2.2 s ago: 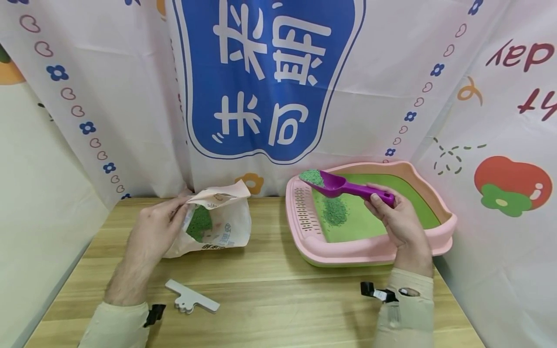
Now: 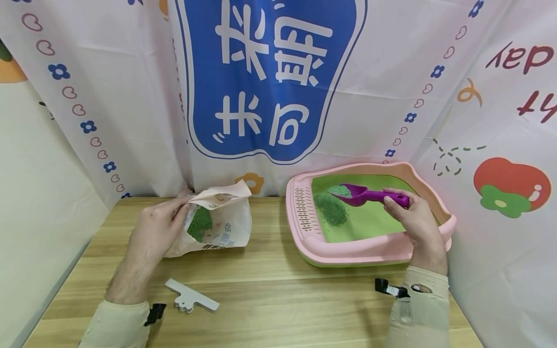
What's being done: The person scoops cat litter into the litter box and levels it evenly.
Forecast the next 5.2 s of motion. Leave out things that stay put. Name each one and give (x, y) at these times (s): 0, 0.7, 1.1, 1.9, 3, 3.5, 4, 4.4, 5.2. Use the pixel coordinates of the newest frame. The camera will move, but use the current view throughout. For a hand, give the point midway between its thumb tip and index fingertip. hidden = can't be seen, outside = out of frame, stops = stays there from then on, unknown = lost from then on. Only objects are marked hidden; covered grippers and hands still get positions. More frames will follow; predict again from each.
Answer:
purple plastic scoop: (367, 195) (369, 199) (370, 200) (370, 202) (367, 201) (357, 196) (348, 191) (332, 193) (298, 203)
right hand: (377, 194) (378, 196) (377, 197) (377, 198) (374, 194) (365, 190) (356, 187) (341, 190) (306, 204)

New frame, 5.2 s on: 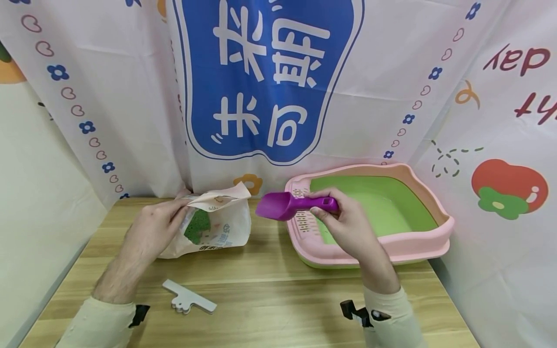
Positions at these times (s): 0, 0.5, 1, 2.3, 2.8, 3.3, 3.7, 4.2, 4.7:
purple plastic scoop: (295, 204) (282, 211) (282, 212) (241, 233) (233, 243) (225, 245) (221, 241) (213, 240) (210, 235)
left hand: (183, 205) (184, 205) (184, 205) (194, 214) (199, 220) (200, 221) (199, 217) (202, 215) (204, 214)
right hand: (303, 204) (286, 211) (287, 213) (241, 229) (233, 237) (227, 241) (222, 237) (213, 244) (209, 240)

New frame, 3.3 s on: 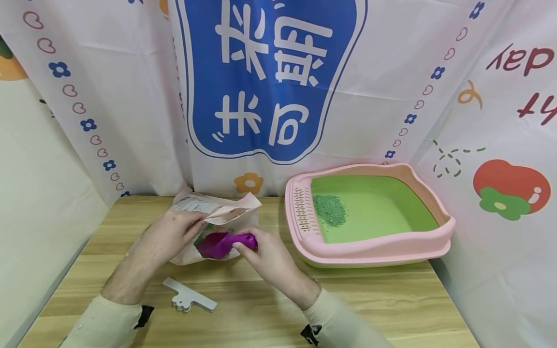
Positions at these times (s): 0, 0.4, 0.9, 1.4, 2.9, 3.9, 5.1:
purple plastic scoop: (226, 244) (222, 240) (214, 238) (211, 234) (215, 229) (224, 226) (239, 222)
white and pink cat litter bag: (211, 227) (211, 226) (209, 224) (206, 225) (206, 223) (202, 222) (199, 219)
left hand: (201, 220) (200, 216) (203, 213) (205, 213) (194, 207) (184, 200) (175, 196)
right hand: (228, 240) (223, 236) (214, 242) (210, 238) (218, 231) (233, 229) (252, 228)

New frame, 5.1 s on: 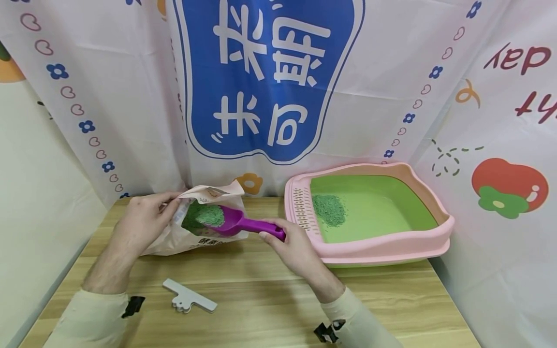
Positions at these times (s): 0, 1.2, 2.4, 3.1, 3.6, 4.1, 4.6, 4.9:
purple plastic scoop: (238, 222) (264, 218) (290, 206) (310, 196) (327, 191) (341, 189) (351, 191) (354, 193)
right hand: (251, 228) (280, 222) (307, 212) (325, 205) (341, 201) (354, 199) (364, 199) (367, 199)

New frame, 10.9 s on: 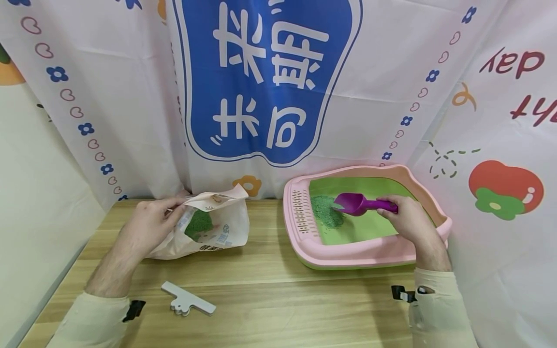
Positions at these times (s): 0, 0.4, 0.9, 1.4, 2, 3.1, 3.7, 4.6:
purple plastic scoop: (366, 204) (366, 203) (364, 202) (362, 202) (360, 202) (347, 200) (345, 203) (343, 207)
left hand: (182, 203) (190, 208) (213, 217) (241, 224) (271, 235) (303, 241) stops
right hand: (370, 206) (370, 205) (369, 204) (367, 204) (366, 203) (349, 199) (350, 209) (352, 221)

